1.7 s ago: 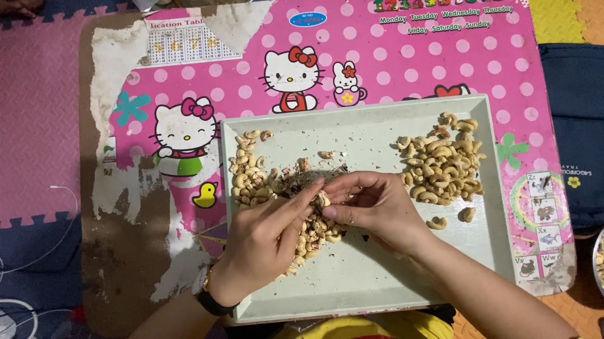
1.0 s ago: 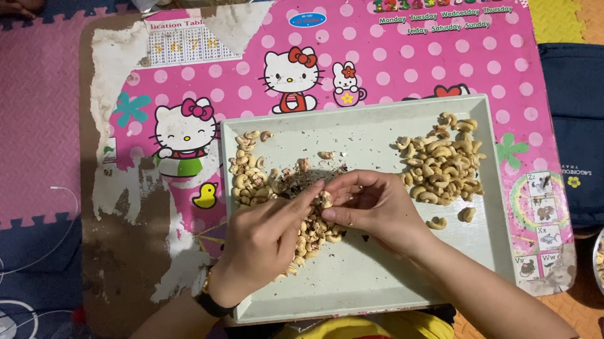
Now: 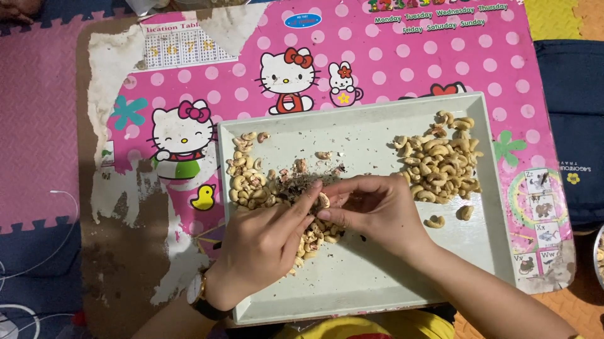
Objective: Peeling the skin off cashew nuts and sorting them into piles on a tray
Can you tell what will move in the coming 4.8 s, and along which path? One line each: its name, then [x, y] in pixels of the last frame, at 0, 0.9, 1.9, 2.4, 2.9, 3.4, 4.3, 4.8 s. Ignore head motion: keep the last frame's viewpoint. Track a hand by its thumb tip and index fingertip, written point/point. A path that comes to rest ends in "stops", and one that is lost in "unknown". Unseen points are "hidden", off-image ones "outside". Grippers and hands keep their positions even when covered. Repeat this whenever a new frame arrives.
left hand: [301, 214]/[314, 180] [300, 218]/[322, 187] [298, 219]/[320, 185] [299, 220]/[323, 183] [288, 217]/[323, 190] [289, 218]/[324, 191] [290, 215]/[322, 188] [293, 218]/[321, 186]

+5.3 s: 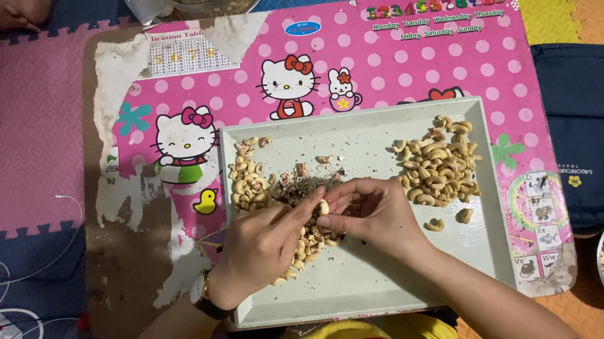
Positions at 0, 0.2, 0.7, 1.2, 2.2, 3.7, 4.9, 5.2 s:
small black-handled peeling knife: hidden hidden hidden hidden hidden hidden [299, 219] [311, 235]
left hand: [290, 219]/[320, 189] [296, 221]/[319, 190] [295, 216]/[318, 190] [294, 219]/[318, 188] [299, 217]/[318, 183] [292, 217]/[321, 189] [293, 217]/[290, 218] [301, 232]/[296, 231]
right hand: [326, 223]/[326, 207] [327, 223]/[326, 205] [326, 223]/[325, 206] [330, 215]/[321, 204] [337, 202]/[319, 198] [334, 203]/[323, 209] [395, 190]/[386, 176] [386, 179]/[382, 174]

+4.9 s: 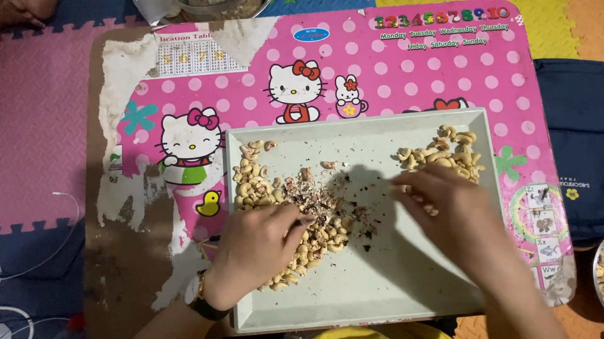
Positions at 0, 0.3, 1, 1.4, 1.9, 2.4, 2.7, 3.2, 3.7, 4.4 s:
small black-handled peeling knife: [304, 222] [315, 238] hidden hidden hidden [220, 247] [222, 249] [222, 247] [221, 245] hidden
cashew nut: hidden hidden [327, 206] [331, 219] [332, 222] [332, 222] [330, 219] stops
left hand: [298, 220]/[295, 221] [305, 235]/[301, 234] [298, 225]/[309, 198] [300, 233]/[323, 198] [302, 235]/[328, 202] [304, 229]/[330, 202] [296, 228]/[329, 200] [294, 232]/[327, 196] [301, 229]/[328, 193] [300, 228]/[328, 195]
right hand: [401, 195]/[392, 181] [392, 184]/[388, 179] [339, 207]/[323, 196] [339, 220]/[324, 207] [341, 220]/[330, 211] [340, 219]/[330, 212] [338, 217]/[331, 211] [340, 215]/[327, 204] stops

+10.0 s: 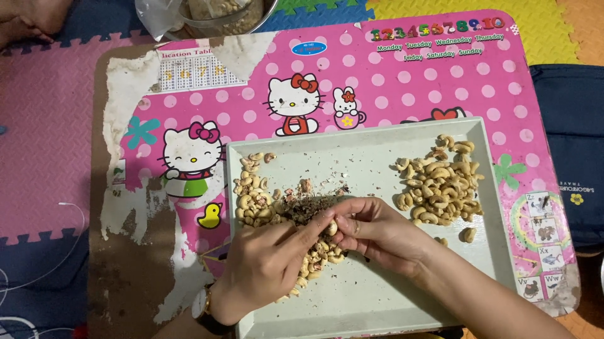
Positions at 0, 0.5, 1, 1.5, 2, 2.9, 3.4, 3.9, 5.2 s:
small black-handled peeling knife: hidden hidden hidden hidden [299, 232] [224, 261] [262, 248] [299, 235] [307, 226]
left hand: [297, 238]/[328, 211] [304, 241]/[328, 209] [306, 243]/[327, 215] [299, 233]/[321, 207] [306, 236]/[307, 206] [300, 231]/[325, 201] [298, 231]/[313, 194] [307, 237]/[304, 225] [305, 227]/[302, 218]

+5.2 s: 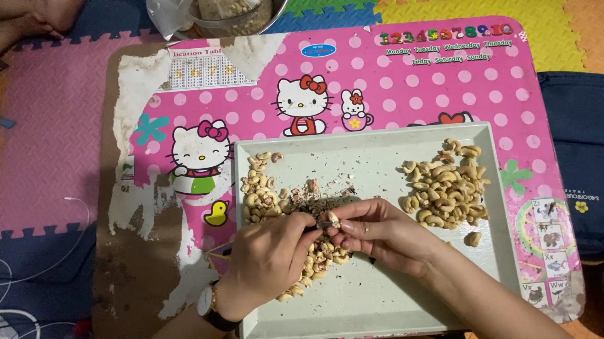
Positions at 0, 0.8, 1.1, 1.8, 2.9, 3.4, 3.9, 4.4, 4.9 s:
small black-handled peeling knife: [313, 227] [310, 226] [303, 219] [262, 190] hidden hidden hidden hidden hidden
left hand: [312, 228]/[309, 219] [312, 227]/[308, 218] [304, 218]/[301, 212] [273, 189]/[261, 197] [316, 233]/[315, 190] [310, 232]/[326, 200] [312, 232]/[328, 201] [308, 226]/[331, 204] [305, 231]/[332, 205]
right hand: [345, 228]/[331, 218] [345, 227]/[333, 220] [345, 232]/[331, 223] [451, 212]/[447, 197] [342, 216]/[330, 214] [343, 220]/[339, 215] [339, 226]/[326, 208] [340, 228]/[335, 218] [339, 230]/[331, 218]

